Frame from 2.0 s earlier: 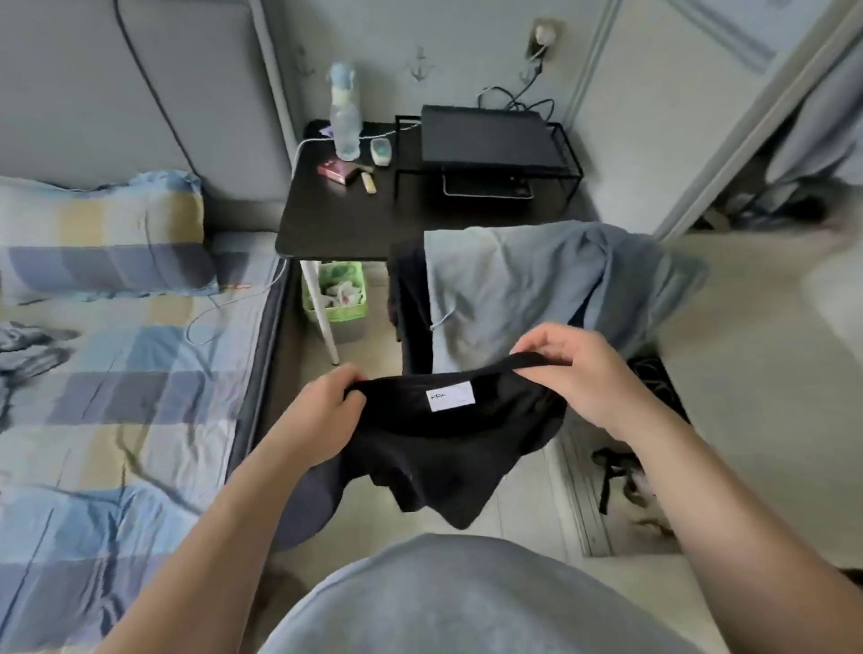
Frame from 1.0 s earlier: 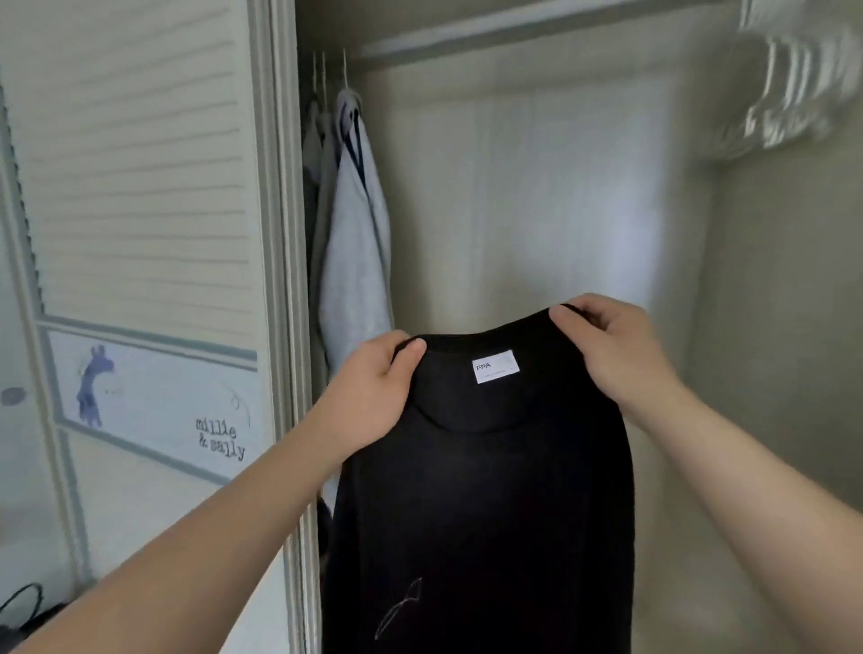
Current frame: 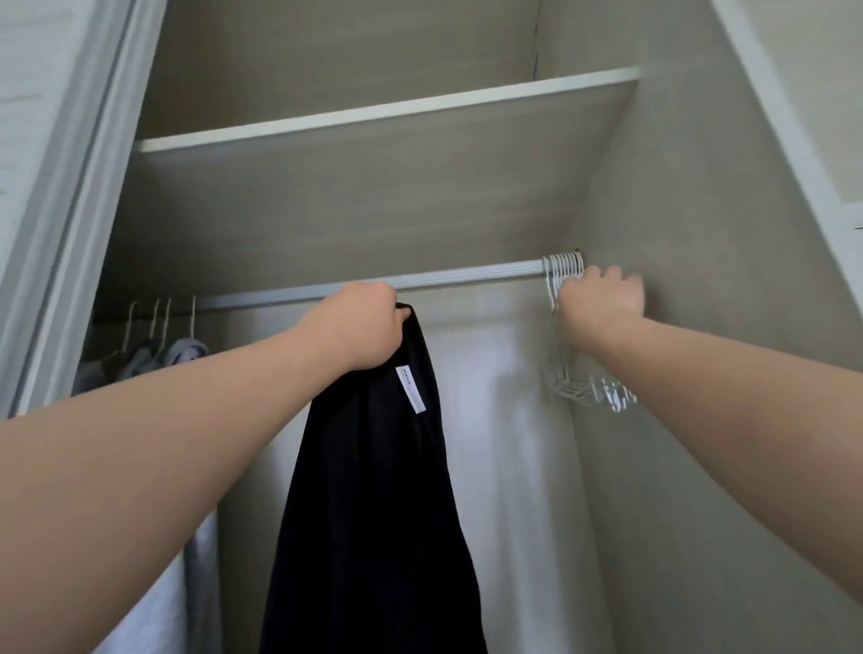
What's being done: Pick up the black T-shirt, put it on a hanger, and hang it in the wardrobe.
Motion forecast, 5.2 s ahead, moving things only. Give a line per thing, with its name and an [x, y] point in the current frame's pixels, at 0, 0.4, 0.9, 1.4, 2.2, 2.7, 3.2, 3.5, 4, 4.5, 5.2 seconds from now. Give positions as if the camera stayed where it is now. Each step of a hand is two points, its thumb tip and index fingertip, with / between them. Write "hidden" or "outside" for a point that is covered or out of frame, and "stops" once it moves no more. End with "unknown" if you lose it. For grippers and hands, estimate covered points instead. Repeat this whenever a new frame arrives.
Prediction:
black T-shirt with white neck label: [375, 506] [358, 503] [297, 520] [50, 633] hidden hidden hidden hidden hidden hidden hidden
white wire hanger: hidden [546, 350] [470, 325] [431, 280] hidden hidden hidden hidden hidden hidden hidden
left hand: [401, 301]/[378, 327] [382, 312]/[357, 336] [314, 272]/[299, 290] [77, 139]/[53, 202] unknown
right hand: [579, 307]/[578, 286] [594, 289]/[588, 277] [536, 307]/[529, 313] [471, 214]/[492, 227] unknown

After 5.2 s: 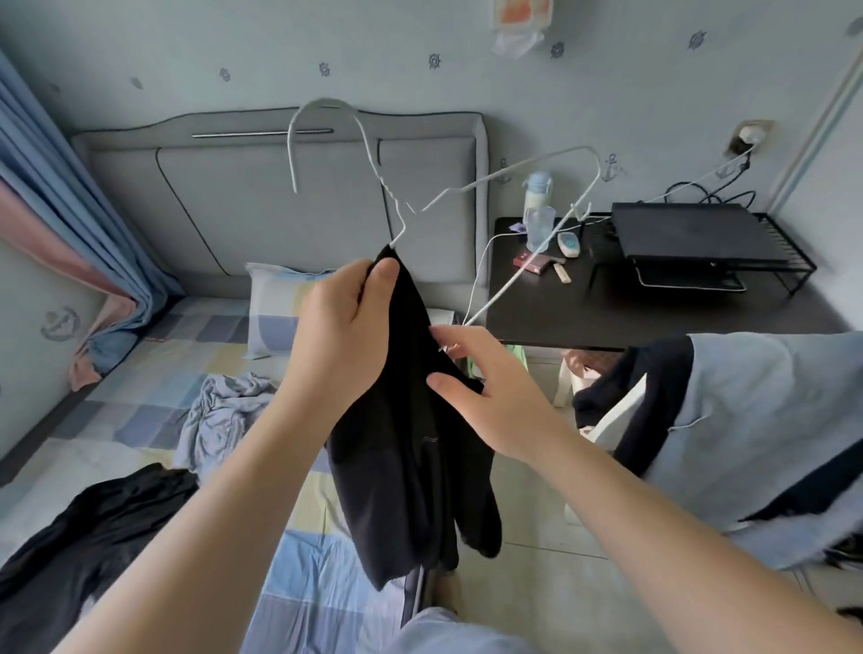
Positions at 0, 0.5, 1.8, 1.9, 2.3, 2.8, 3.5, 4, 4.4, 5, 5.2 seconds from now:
black T-shirt with white neck label: [409, 438] [422, 446] [515, 457] [525, 456] [546, 489] [534, 493] [549, 504] [519, 513] [525, 510] [564, 530] [551, 518]
white wire hanger: [438, 263] [438, 285] [529, 371] [546, 370] [573, 387] [593, 400] [602, 410] [601, 435] [622, 425] [614, 438] [608, 428]
left hand: [384, 260]/[360, 310] [387, 277]/[412, 280] [472, 353]/[475, 358] [452, 357]/[447, 357] [418, 391]/[414, 342] [414, 354]/[423, 352] [404, 363]/[414, 362] [465, 335]/[440, 365] [484, 387]/[435, 406] [496, 407]/[494, 404] [493, 393]/[489, 392]
right hand: [433, 375]/[423, 332] [466, 412]/[469, 432] [514, 336]/[521, 342] [533, 325]/[524, 344] [569, 333]/[558, 353] [597, 362]/[596, 390] [608, 369]/[596, 396] [601, 405]/[599, 432] [633, 392]/[622, 420] [591, 405]/[586, 423] [602, 403]/[596, 412]

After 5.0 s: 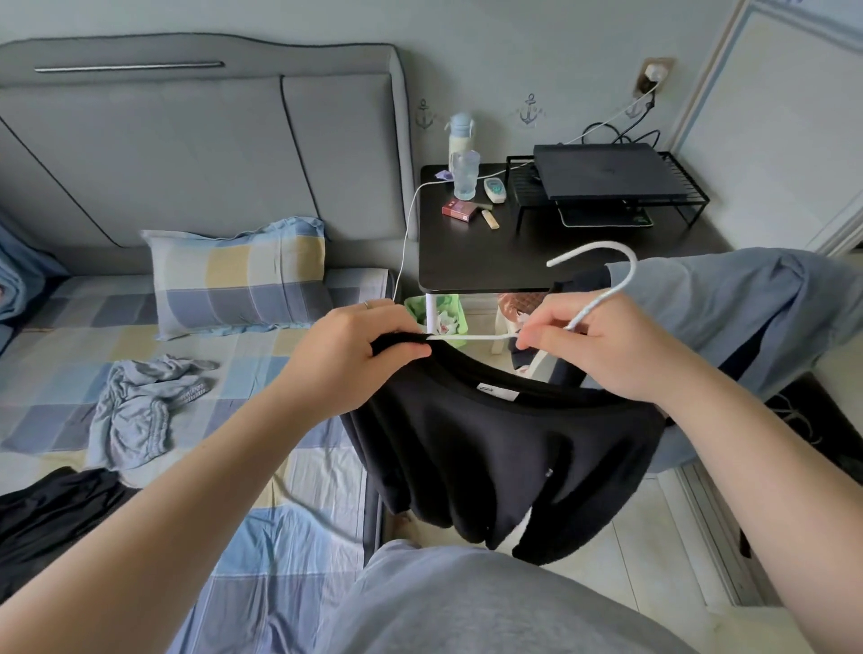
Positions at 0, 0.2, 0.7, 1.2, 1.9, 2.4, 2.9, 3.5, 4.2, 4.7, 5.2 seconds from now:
black T-shirt with white neck label: [499, 452] [486, 443] [497, 435] [492, 436] [497, 476] [447, 431] [446, 404] [559, 441] outside outside outside
white wire hanger: [539, 357] [534, 349] [557, 347] [543, 365] [522, 380] [443, 323] [426, 300] [591, 345] outside outside outside
left hand: [424, 343]/[423, 341] [421, 330]/[417, 329] [377, 365]/[368, 360] [337, 314]/[357, 309] [403, 346]/[412, 345] [317, 316]/[329, 312] [310, 315]/[321, 306] [466, 316]/[482, 312] outside outside outside
right hand: [516, 329]/[513, 347] [527, 326]/[522, 336] [575, 314]/[570, 338] [544, 338]/[539, 355] [528, 355]/[524, 376] [584, 409]/[570, 402] [605, 355]/[608, 353] [694, 401]/[685, 409] outside outside outside

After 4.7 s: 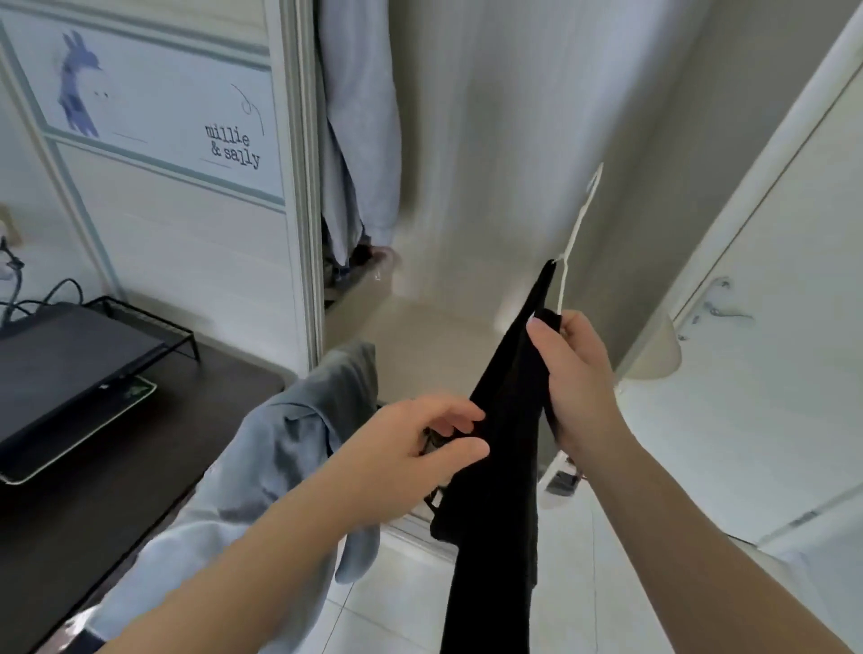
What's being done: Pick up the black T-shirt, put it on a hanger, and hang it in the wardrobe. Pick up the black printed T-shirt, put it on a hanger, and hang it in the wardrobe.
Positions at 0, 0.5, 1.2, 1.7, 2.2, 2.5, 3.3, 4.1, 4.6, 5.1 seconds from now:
black T-shirt with white neck label: [496, 492] [398, 308] [469, 28] outside outside outside outside hidden hidden hidden
white wire hanger: [556, 290] [469, 130] outside outside outside outside outside hidden hidden hidden
left hand: [483, 442]/[490, 414] [418, 249]/[406, 242] outside outside outside outside outside outside unknown
right hand: [527, 321]/[531, 334] [437, 140]/[452, 153] outside outside outside outside outside outside unknown

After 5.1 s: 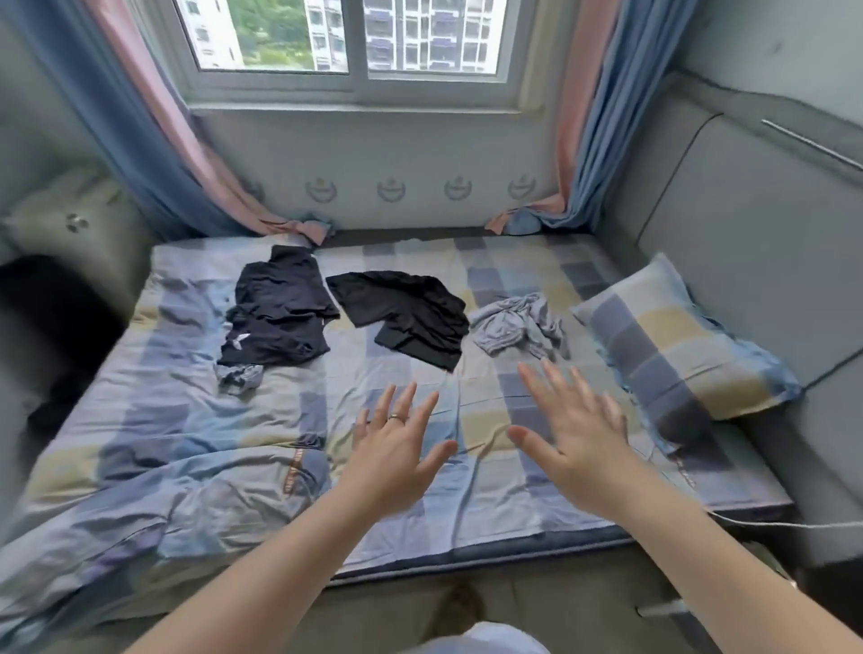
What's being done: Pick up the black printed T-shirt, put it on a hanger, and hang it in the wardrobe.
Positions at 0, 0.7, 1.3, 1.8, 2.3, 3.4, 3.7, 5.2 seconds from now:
dark printed T-shirt: [279, 310] [279, 310] [279, 310] [279, 309] [266, 305] [290, 370] [290, 376] [391, 349]
left hand: [454, 436]/[435, 384] [317, 342]/[306, 328] [260, 335]/[250, 318] [269, 344]/[259, 341] [256, 343]/[253, 336] [274, 381]/[270, 377] [269, 360]/[268, 342] [336, 331]/[324, 329]
right hand: [517, 424]/[521, 356] [365, 318]/[372, 291] [280, 316]/[285, 301] [278, 311]/[276, 309] [286, 302]/[286, 303] [317, 389]/[322, 391] [291, 359]/[302, 348] [436, 299]/[440, 306]

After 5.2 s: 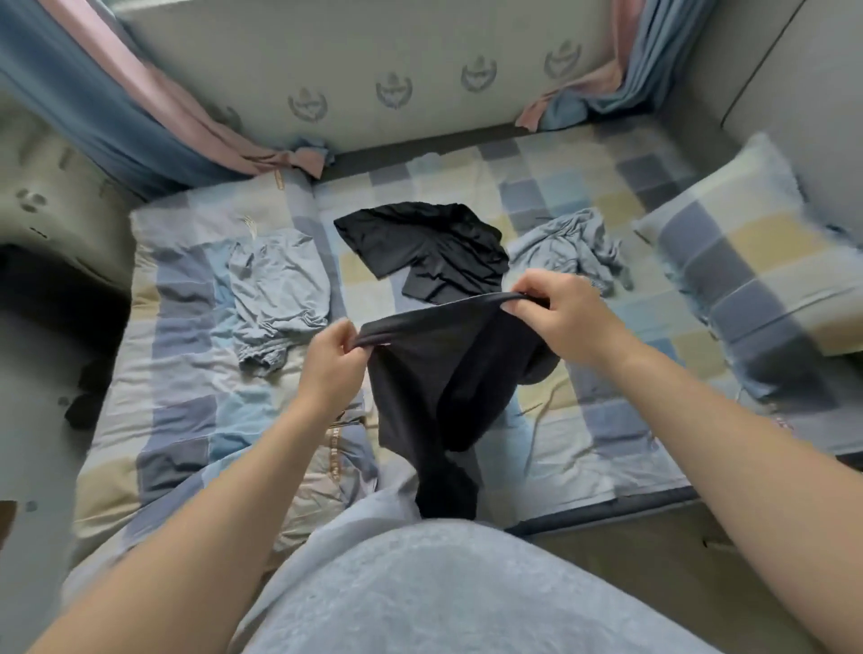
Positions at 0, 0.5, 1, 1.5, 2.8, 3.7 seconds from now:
dark printed T-shirt: [445, 378] [393, 422] [151, 416] [128, 390] [175, 413] [206, 418]
left hand: [364, 349]/[348, 355] [312, 314]/[305, 311] [74, 285]/[90, 306] outside [31, 295]/[43, 298] [167, 371]/[198, 382]
right hand: [505, 302]/[511, 311] [269, 249]/[261, 256] [105, 279]/[108, 270] [324, 363]/[332, 376] [310, 379]/[312, 388] [151, 234]/[159, 264]

